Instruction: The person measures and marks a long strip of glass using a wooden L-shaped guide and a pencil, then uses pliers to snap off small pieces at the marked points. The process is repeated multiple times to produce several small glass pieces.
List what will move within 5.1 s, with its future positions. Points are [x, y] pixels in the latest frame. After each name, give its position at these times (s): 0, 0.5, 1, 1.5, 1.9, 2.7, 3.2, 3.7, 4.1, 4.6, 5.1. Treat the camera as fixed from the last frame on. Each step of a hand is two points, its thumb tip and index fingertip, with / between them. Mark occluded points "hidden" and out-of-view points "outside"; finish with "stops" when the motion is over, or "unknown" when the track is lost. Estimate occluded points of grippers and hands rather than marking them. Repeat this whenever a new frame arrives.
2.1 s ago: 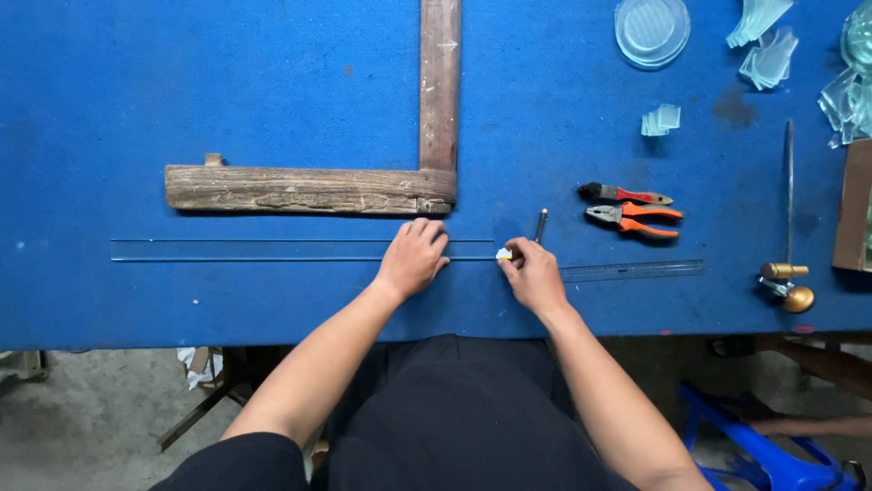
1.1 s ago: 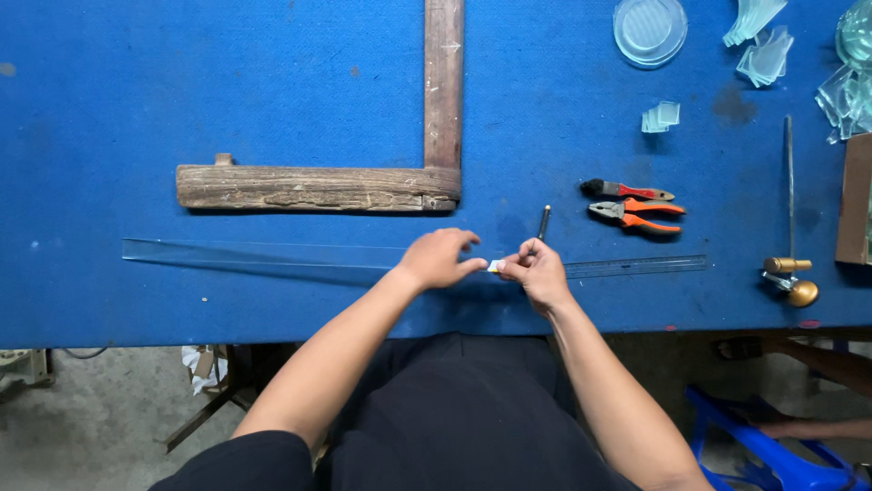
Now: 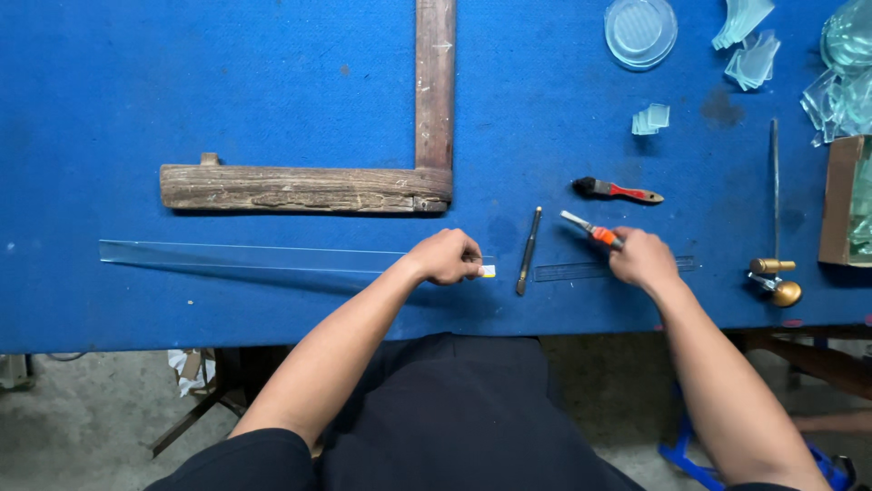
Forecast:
orange-handled pliers: [602, 235] [550, 276] [530, 280] [523, 284] [523, 286] [542, 272] [523, 279] [527, 294] [494, 297] stops
small white and yellow paper pad: [488, 271] [489, 274] [481, 277] [480, 280] [480, 282] [496, 266] [479, 278] [484, 293] hidden hidden hidden
small square glass piece: hidden hidden hidden hidden hidden [501, 260] [480, 273] [463, 272] [458, 258] [566, 219] [674, 114]
left hand: [481, 270]/[478, 272] [482, 274]/[478, 275] [478, 273]/[476, 280] [475, 268]/[482, 279] [455, 249]/[435, 258] [446, 247]/[431, 249] [475, 288]/[475, 260] [460, 283]/[458, 262] [462, 269]/[460, 246] [488, 277]/[484, 242] [444, 275]/[434, 255]
right hand: [612, 256]/[608, 237] [583, 295]/[554, 264] [554, 297]/[536, 272] [548, 303]/[528, 278] [545, 306]/[533, 283] [557, 288]/[541, 266] [540, 296]/[524, 273] [544, 313]/[526, 285] [497, 283]/[498, 264] [564, 216]/[564, 207] [676, 107]/[676, 102]

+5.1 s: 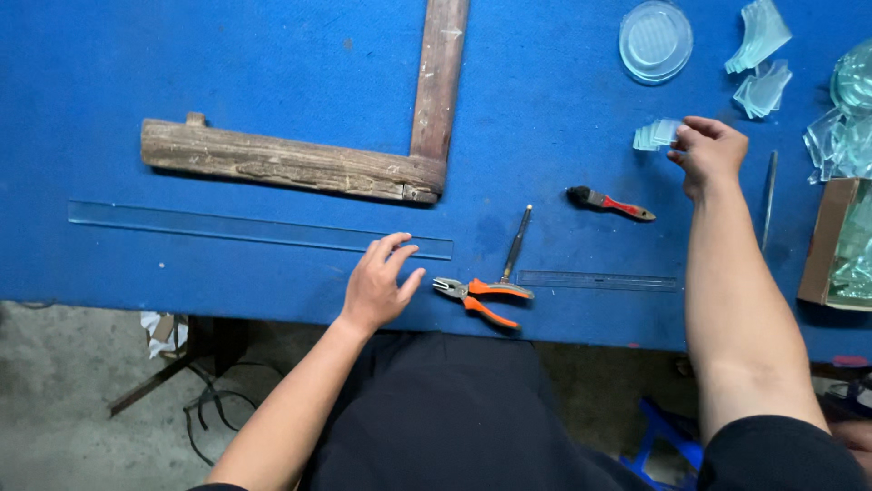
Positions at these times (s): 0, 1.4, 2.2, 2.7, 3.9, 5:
wooden L-shaped guide: [426, 177] [426, 177] [420, 194] [412, 285] [423, 279] [430, 281]
orange-handled pliers: [477, 295] [608, 253] stops
left hand: [422, 269]/[414, 247] [386, 259]/[389, 231] [329, 214]/[333, 168] [323, 303]/[332, 256] [351, 296]/[353, 235] [410, 293]/[405, 239]
right hand: [677, 126]/[679, 121] [600, 264]/[620, 245] [413, 223]/[410, 169] [408, 310]/[406, 267] [454, 264]/[457, 244] [555, 291]/[561, 275]

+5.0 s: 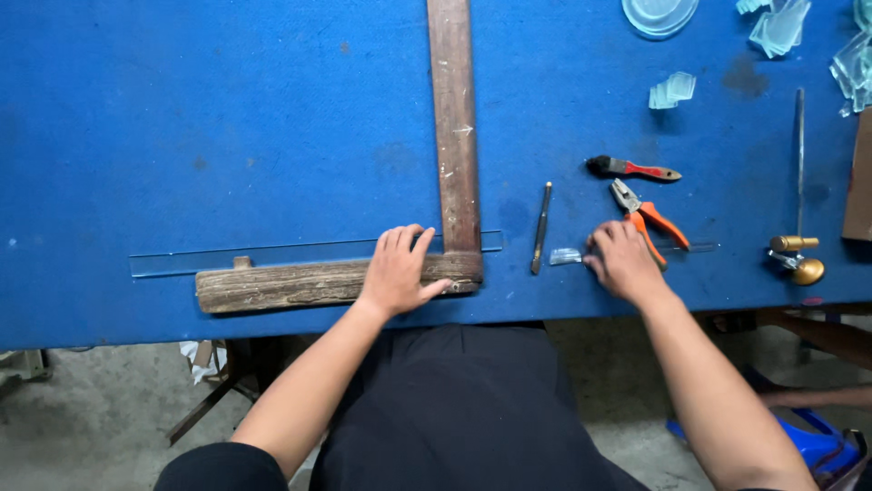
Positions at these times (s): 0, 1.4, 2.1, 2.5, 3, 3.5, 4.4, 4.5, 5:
clear plastic ruler: [636, 251] [590, 273] [579, 255] stops
left hand: [444, 283]/[431, 230] [468, 268]/[440, 229] [474, 277]/[443, 231] stops
right hand: [588, 261]/[592, 244] [531, 279]/[524, 260] [521, 264]/[516, 250] stops

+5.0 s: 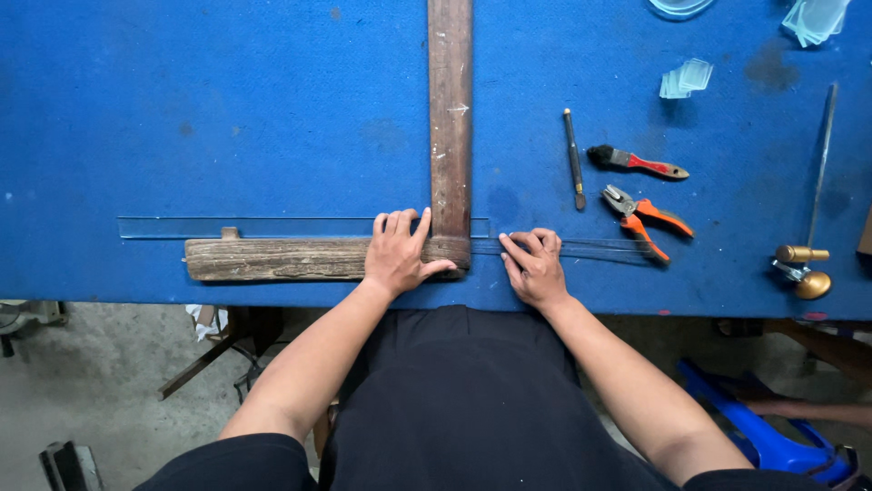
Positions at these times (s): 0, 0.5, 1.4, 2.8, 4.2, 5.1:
black pen-shaped glass cutter: [574, 158] [574, 158] [574, 158] [546, 211] [471, 262] [529, 201]
clear plastic ruler: [563, 248] [561, 249] [561, 250] [581, 266] stops
left hand: [455, 267]/[428, 213] [455, 266]/[428, 212] [452, 266]/[428, 212] [459, 242]/[423, 208] stops
right hand: [504, 252]/[500, 238] [504, 253]/[500, 238] [504, 253]/[498, 238] [517, 213]/[521, 213] [464, 238]/[467, 226] [575, 187]/[577, 208]

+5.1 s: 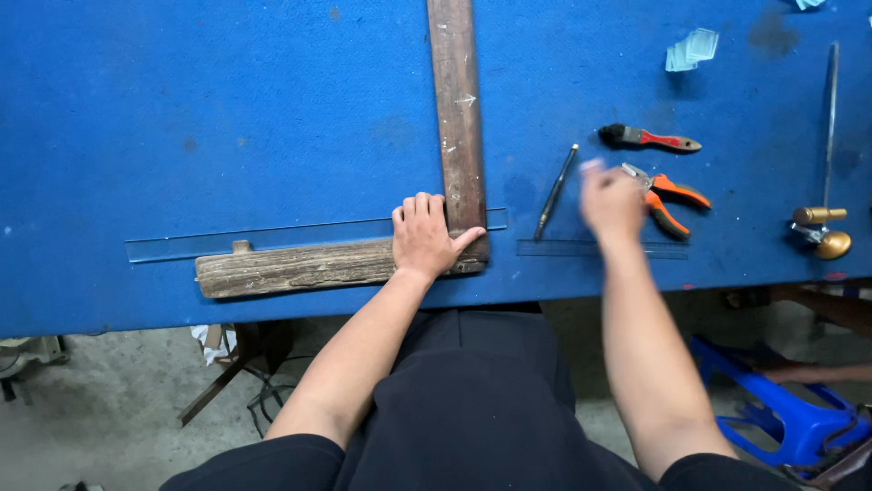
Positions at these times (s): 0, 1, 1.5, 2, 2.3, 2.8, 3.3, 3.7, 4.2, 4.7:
red-handled brush: [650, 139] [539, 235] [601, 157] [589, 157] stops
black pen-shaped glass cutter: [556, 192] [556, 192] [556, 192] [554, 206] [525, 239] [504, 243] [501, 245] [500, 246] [499, 240] [503, 223]
right hand: [592, 168]/[595, 190] [518, 232]/[527, 244] [586, 167]/[598, 167] [537, 201]/[534, 201] [502, 226]/[505, 215] [490, 224]/[493, 217] [489, 226]/[492, 220] [489, 225]/[492, 221] stops

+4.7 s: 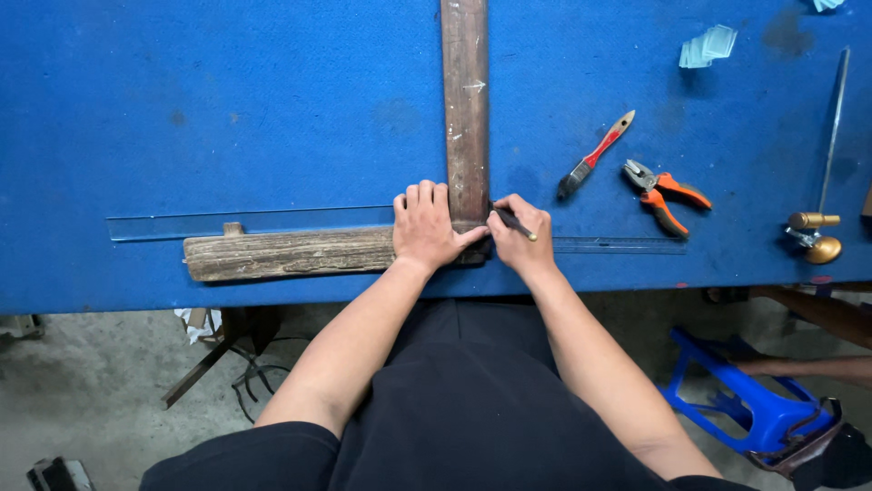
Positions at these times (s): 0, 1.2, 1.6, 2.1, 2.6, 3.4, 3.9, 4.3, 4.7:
wooden L-shaped guide: [470, 241] [470, 241] [465, 242] [429, 255] [429, 254] [448, 244] [455, 176] stops
orange-handled pliers: [658, 190] [667, 187] [665, 192] [678, 193] stops
black pen-shaped glass cutter: [512, 221] [520, 144] stops
left hand: [484, 235]/[444, 194] [482, 238]/[444, 187] [449, 268]/[450, 220] [426, 276]/[418, 226] [469, 230]/[471, 205] [382, 276]/[395, 227] [390, 209]/[401, 156] [426, 243]/[408, 201] [428, 270]/[408, 220]
right hand: [493, 212]/[494, 208] [647, 184]/[659, 167] [650, 208]/[675, 168] [631, 167]/[633, 154] [626, 159]/[633, 155] [646, 150]/[651, 146] [639, 145]/[642, 141] [521, 214]/[519, 205] [521, 239]/[522, 225]

